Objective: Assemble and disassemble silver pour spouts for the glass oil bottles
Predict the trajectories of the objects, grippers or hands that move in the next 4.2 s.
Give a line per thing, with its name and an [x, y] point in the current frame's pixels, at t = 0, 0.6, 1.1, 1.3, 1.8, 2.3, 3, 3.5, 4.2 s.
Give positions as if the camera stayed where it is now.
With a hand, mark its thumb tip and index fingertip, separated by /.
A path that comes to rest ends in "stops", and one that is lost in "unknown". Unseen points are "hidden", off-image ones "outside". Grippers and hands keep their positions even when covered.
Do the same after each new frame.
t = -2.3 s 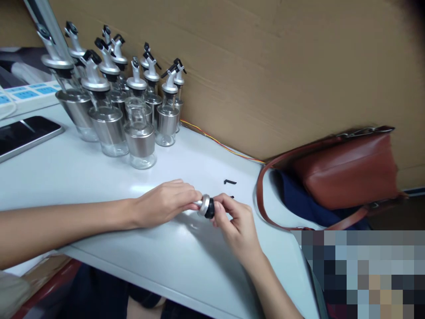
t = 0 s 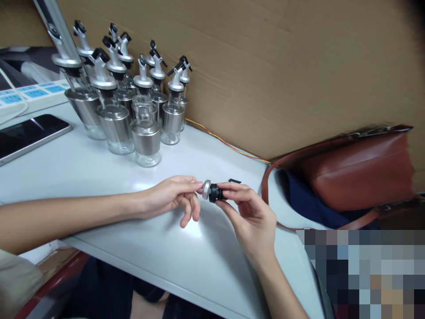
silver pour spout: [206, 190] [203, 191] [207, 197] [210, 198] [200, 192] [203, 196] [201, 192] [197, 192] [200, 202]
left hand: [204, 184]/[198, 196] [206, 186]/[199, 196] [200, 197]/[204, 199] [199, 200]/[210, 199] [206, 201]/[200, 184] [209, 184]/[201, 194] [202, 203]/[205, 191] [206, 200]/[202, 190] [209, 193]/[213, 192]
right hand: [218, 201]/[225, 199] [215, 203]/[220, 206] [219, 191]/[216, 212] [222, 189]/[216, 205] [217, 199]/[222, 191] [217, 200]/[219, 197] [214, 195]/[210, 192] [213, 200]/[215, 196] [222, 201]/[212, 210]

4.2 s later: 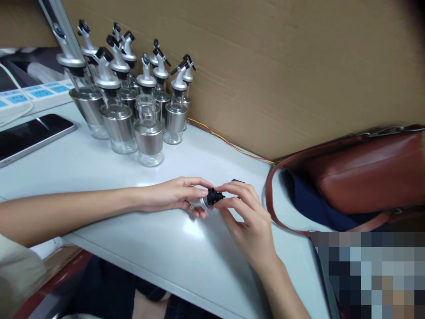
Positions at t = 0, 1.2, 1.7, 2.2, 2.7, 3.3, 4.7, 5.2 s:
silver pour spout: [203, 203] [213, 198] [217, 194] [215, 194] [217, 195] [214, 186] [219, 190] [222, 193]
black rubber stopper: [214, 197] [210, 186] [205, 192] [202, 192] [207, 189] [202, 182] [207, 187] [212, 197]
left hand: [212, 194]/[216, 193] [214, 183]/[205, 199] [213, 203]/[196, 201] [208, 206]/[211, 181] [212, 198]/[209, 191] [207, 172]/[206, 180] [206, 188]/[202, 184] [205, 203]/[207, 200]
right hand: [226, 202]/[215, 211] [221, 203]/[214, 188] [221, 199]/[213, 190] [217, 199]/[215, 219] [224, 199]/[218, 199] [225, 200]/[213, 197] [232, 200]/[230, 190] [234, 192]/[228, 193]

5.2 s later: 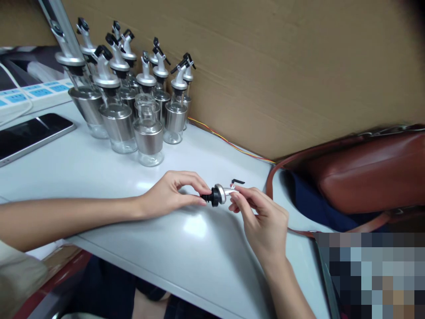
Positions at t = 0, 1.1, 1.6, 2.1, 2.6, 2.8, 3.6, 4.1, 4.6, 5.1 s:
silver pour spout: [222, 193] [221, 195] [224, 199] [218, 198] [218, 199] [219, 198] [216, 196] [218, 190] [218, 189] [213, 182]
left hand: [206, 203]/[208, 200] [208, 209]/[203, 201] [214, 208]/[205, 200] [207, 201]/[203, 198] [204, 202]/[205, 203] [204, 201]/[209, 201] [210, 206]/[217, 196] [215, 193]/[203, 197] [216, 204]/[209, 207] [202, 201]/[207, 185]
right hand: [234, 192]/[229, 193] [230, 195]/[227, 190] [230, 199]/[227, 197] [229, 200]/[225, 212] [222, 205]/[220, 201] [223, 203]/[220, 199] [226, 200]/[221, 193] [218, 202]/[216, 188] [217, 203]/[213, 189] [214, 208]/[217, 191]

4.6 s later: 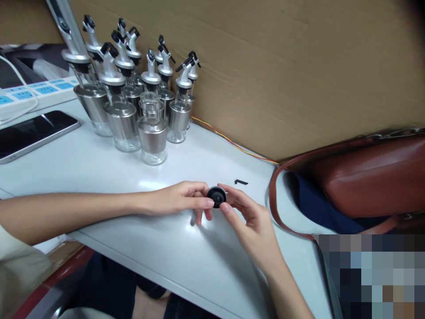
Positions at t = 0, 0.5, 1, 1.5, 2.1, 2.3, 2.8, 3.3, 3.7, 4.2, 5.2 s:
silver pour spout: [222, 189] [217, 182] [215, 191] [213, 195] [205, 172] [204, 160] [208, 167] stops
glass oil bottle with steel sleeve: [124, 125] [124, 125] [124, 125] [124, 125] [124, 125] [124, 125] [124, 125] [118, 127] [113, 146] [211, 219] [239, 262]
silver pour spout with black stopper: [112, 75] [112, 75] [112, 75] [112, 75] [112, 75] [112, 75] [112, 75] [108, 75] [93, 89] [233, 177] [299, 243]
black plastic spout lever: [109, 49] [109, 49] [109, 49] [109, 49] [109, 49] [109, 49] [109, 49] [106, 54] [88, 62] [242, 158] [327, 232]
left hand: [220, 204]/[212, 208] [205, 201]/[210, 185] [210, 205]/[216, 173] [214, 197]/[210, 195] [201, 175]/[205, 169] [196, 174]/[206, 157] [199, 171]/[209, 163] [124, 95]/[96, 60] [105, 107]/[84, 89] [238, 193]/[222, 167] [310, 266]/[291, 221]
right hand: [220, 203]/[216, 189] [217, 208]/[220, 192] [222, 205]/[218, 183] [230, 203]/[220, 198] [227, 200]/[223, 197] [221, 203]/[207, 195] [227, 203]/[222, 189] [237, 199]/[227, 191] [213, 219]/[208, 220] [251, 192]/[228, 186] [314, 276]/[285, 208]

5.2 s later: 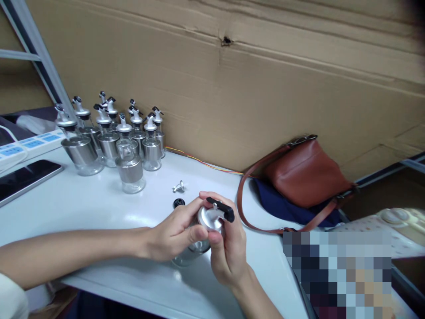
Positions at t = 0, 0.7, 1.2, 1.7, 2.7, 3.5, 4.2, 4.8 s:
glass oil bottle with steel sleeve: [190, 250] [201, 249] [189, 245] [150, 198] hidden [111, 169] stops
silver pour spout with black stopper: [211, 220] [231, 212] [244, 192] [225, 194] [215, 199] [197, 209] [189, 212] [187, 220]
black plastic spout lever: [222, 208] [227, 188] [229, 184] [212, 193] [212, 190] [203, 197] [197, 198] [193, 209]
left hand: [209, 228]/[222, 212] [212, 247]/[216, 247] [218, 252]/[216, 233] [150, 184]/[159, 174] unknown
right hand: [214, 234]/[202, 200] [251, 220]/[208, 215] [252, 184]/[232, 190] [234, 182]/[221, 191] [220, 187]/[214, 197] [191, 212]/[204, 199] [197, 211]/[190, 194] [198, 218]/[188, 211]

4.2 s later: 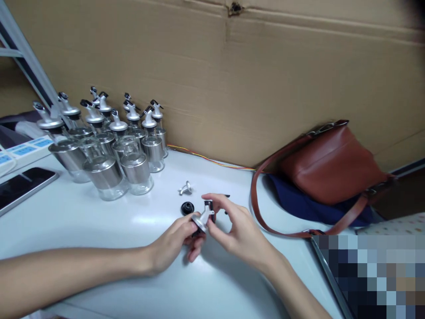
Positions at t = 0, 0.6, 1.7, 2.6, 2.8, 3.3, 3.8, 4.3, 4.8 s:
silver pour spout with black stopper: [201, 222] [199, 232] [200, 226] [203, 229] [202, 227] [200, 224] [198, 232] [196, 234] [196, 236]
black plastic spout lever: [209, 205] [205, 218] [234, 200] [223, 197] stops
left hand: [203, 220]/[201, 233] [213, 234]/[209, 232] [212, 233]/[200, 233] [211, 240]/[202, 227] [210, 236]/[204, 226] [210, 236]/[199, 219] [206, 222]/[197, 236] [215, 247]/[203, 247] [212, 248]/[202, 249]
right hand: [210, 220]/[200, 200] [211, 228]/[198, 220] [238, 198]/[234, 200] [232, 202]/[222, 201] [227, 205]/[216, 203] [221, 216]/[208, 215] [216, 221]/[201, 218] [212, 224]/[202, 223] [216, 221]/[203, 226]

